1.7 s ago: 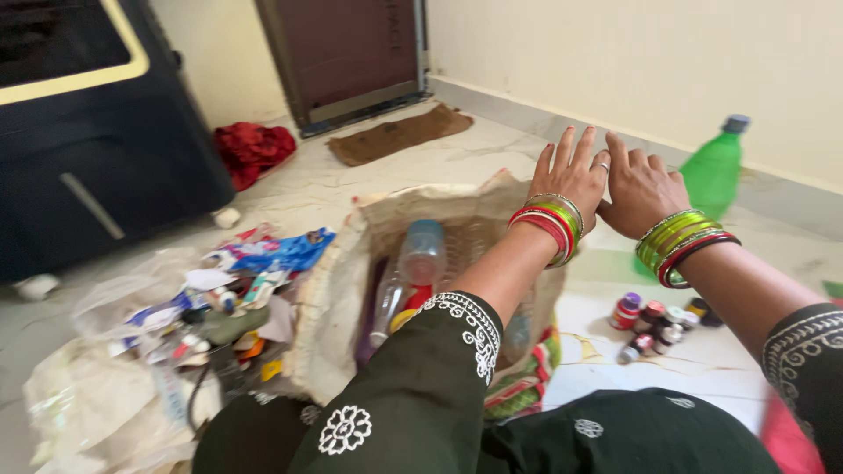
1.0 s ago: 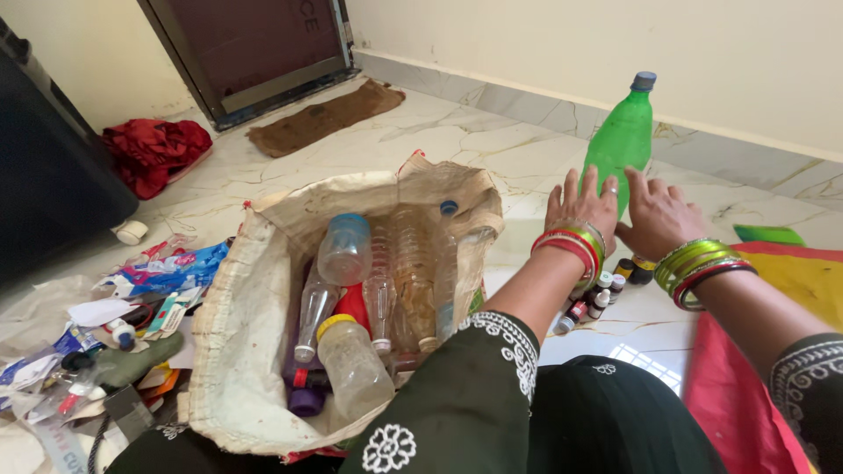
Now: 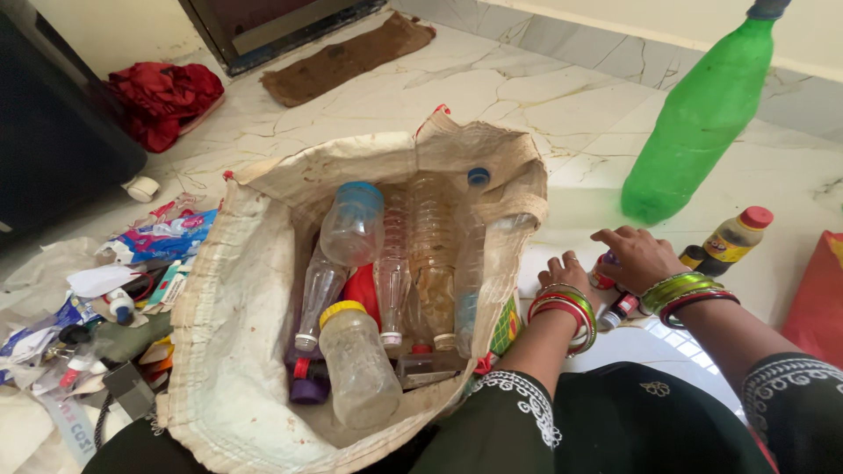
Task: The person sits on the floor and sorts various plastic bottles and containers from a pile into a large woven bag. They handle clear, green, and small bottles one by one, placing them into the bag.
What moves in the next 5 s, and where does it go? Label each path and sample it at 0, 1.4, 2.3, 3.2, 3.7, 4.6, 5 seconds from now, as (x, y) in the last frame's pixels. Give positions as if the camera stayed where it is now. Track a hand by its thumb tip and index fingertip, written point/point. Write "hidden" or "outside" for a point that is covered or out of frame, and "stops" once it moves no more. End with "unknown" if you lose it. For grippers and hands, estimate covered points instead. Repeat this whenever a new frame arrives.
red bottle with purple cap: (605, 273) (611, 229) (559, 66) (283, 227) (320, 288) (311, 310) (288, 322)
left hand: (596, 299)/(565, 254) (646, 233)/(599, 223) (593, 77)/(545, 45) (294, 245)/(268, 221) (302, 328)/(272, 296) (193, 327)/(197, 322) (199, 334)/(190, 312)
right hand: (597, 268)/(595, 238) (608, 196)/(617, 196) (551, 64)/(568, 68) (271, 220)/(303, 213) (303, 282)/(330, 270) (280, 305)/(322, 281) (258, 317)/(293, 286)

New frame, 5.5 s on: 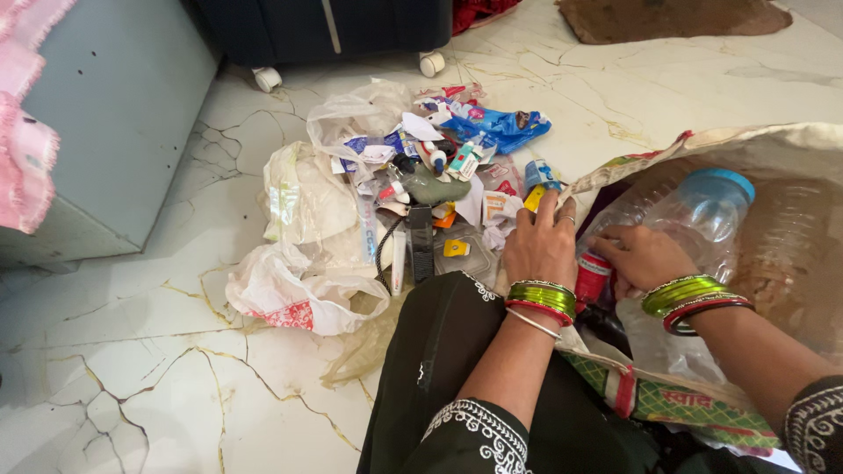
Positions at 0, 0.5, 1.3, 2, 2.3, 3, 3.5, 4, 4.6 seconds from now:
red bottle with purple cap: (593, 275) (628, 278) stops
left hand: (563, 232)/(567, 208) (593, 232)/(598, 207) (832, 185)/outside outside outside outside outside outside outside
right hand: (593, 246)/(604, 243) (620, 243)/(629, 218) outside outside outside outside outside outside outside

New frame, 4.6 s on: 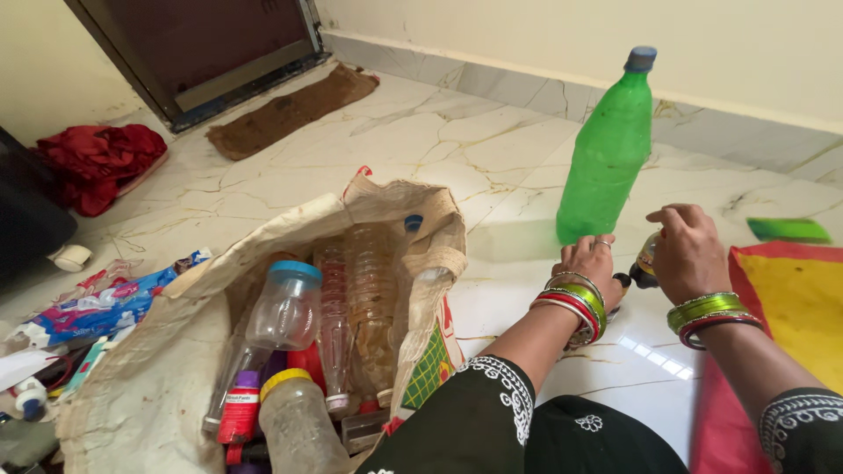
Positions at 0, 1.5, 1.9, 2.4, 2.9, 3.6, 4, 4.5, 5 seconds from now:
dark bottle with yellow label and red cap: (649, 258) (234, 220) (187, 294) (241, 333) (284, 355) (332, 351) (327, 346) (291, 369) (311, 367)
left hand: (615, 288)/(609, 237) (267, 242)/(223, 187) (203, 314)/(166, 271) (235, 363)/(207, 324) (274, 399)/(241, 352) (270, 406)/(245, 371) (279, 420)/(247, 371) (280, 420)/(246, 373) (274, 428)/(243, 375)
right hand: (668, 234)/(652, 217) (135, 174)/(153, 140) (110, 271)/(149, 245) (189, 332)/(235, 298) (223, 358)/(259, 319) (286, 364)/(306, 317) (305, 386)/(307, 313) (266, 415)/(262, 368) (285, 413)/(291, 348)

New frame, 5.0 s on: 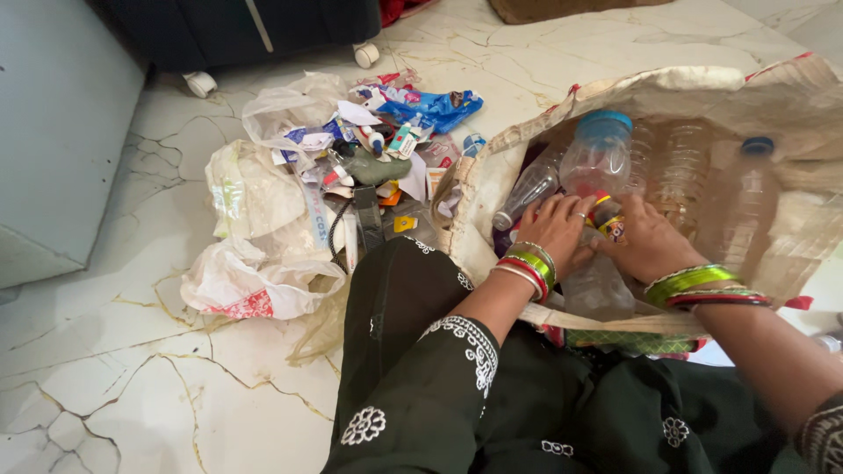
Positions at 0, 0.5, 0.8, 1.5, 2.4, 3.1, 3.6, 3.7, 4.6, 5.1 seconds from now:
dark bottle with yellow label and red cap: (613, 224) (632, 236) stops
left hand: (592, 250)/(592, 195) (647, 187)/(667, 136) (761, 152)/(795, 89) outside outside outside outside outside outside outside
right hand: (597, 245)/(622, 197) (656, 242)/(695, 145) (733, 206)/(790, 114) outside outside outside outside outside outside outside

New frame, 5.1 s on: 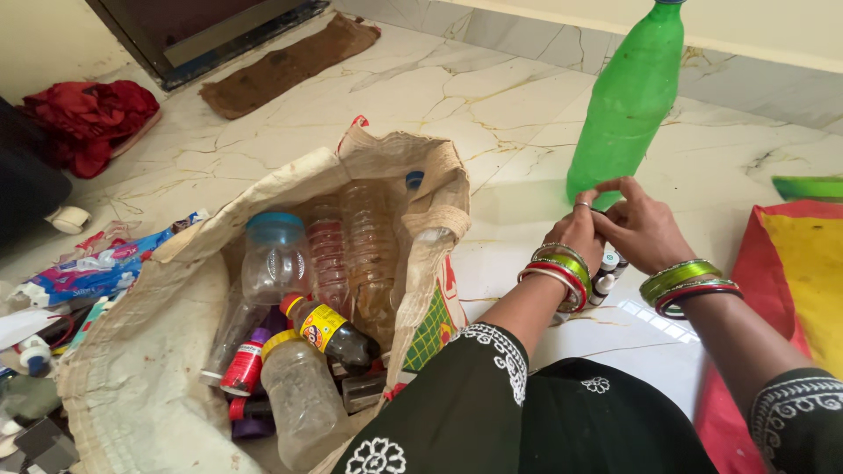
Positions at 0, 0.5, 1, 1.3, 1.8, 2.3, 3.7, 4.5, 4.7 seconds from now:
tiny dark bottle with yellow label: (611, 218) (567, 227) (542, 142) (449, 114) (244, 187) (308, 256) (340, 286) stops
left hand: (602, 231)/(593, 194) (556, 207)/(554, 222) (499, 100)/(530, 126) (396, 54)/(464, 99) (174, 153)/(262, 191) (257, 261)/(271, 262) (283, 266)/(295, 247) (474, 137)/(459, 89) (554, 154)/(539, 103)
right hand: (592, 216)/(606, 195) (573, 209)/(570, 202) (545, 159)/(515, 121) (452, 137)/(406, 84) (236, 210)/(212, 178) (304, 280)/(314, 259) (322, 257)/(334, 207) (479, 145)/(505, 91) (564, 164)/(571, 109)

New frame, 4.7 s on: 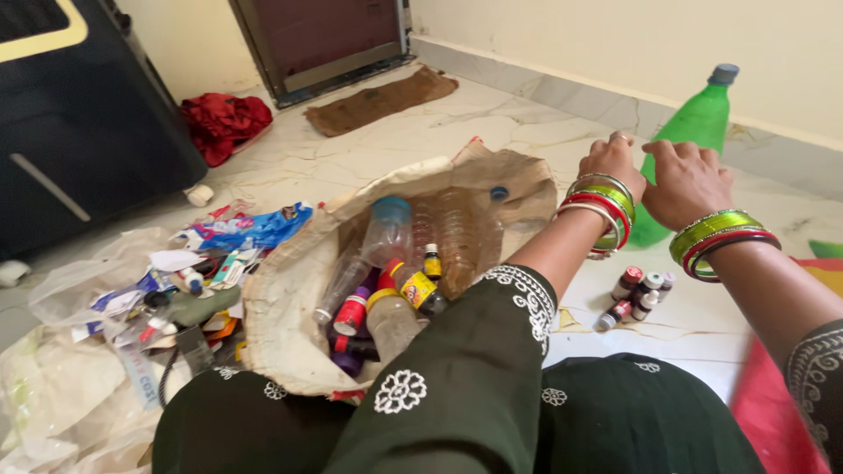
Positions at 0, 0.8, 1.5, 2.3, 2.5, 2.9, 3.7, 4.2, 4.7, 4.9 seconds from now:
small brown dropper bottle with white cap: (644, 304) (644, 304) (644, 304) (650, 303) (658, 303) (660, 268) (598, 118) (418, 184) (406, 252) (418, 268)
left hand: (635, 175)/(627, 140) (616, 267)/(606, 248) (627, 294)/(623, 268) (635, 289)/(634, 266) (633, 298)/(637, 269) (647, 278)/(648, 257) (604, 122)/(595, 109) (425, 170)/(425, 159) (409, 252)/(410, 238) (424, 269)/(423, 256)
right hand: (641, 184)/(649, 147) (645, 265)/(658, 245) (641, 296)/(646, 269) (661, 292)/(663, 283) (664, 289)/(673, 280) (659, 254)/(668, 246) (613, 113)/(608, 112) (429, 178)/(427, 164) (416, 248)/(411, 229) (416, 258)/(418, 250)

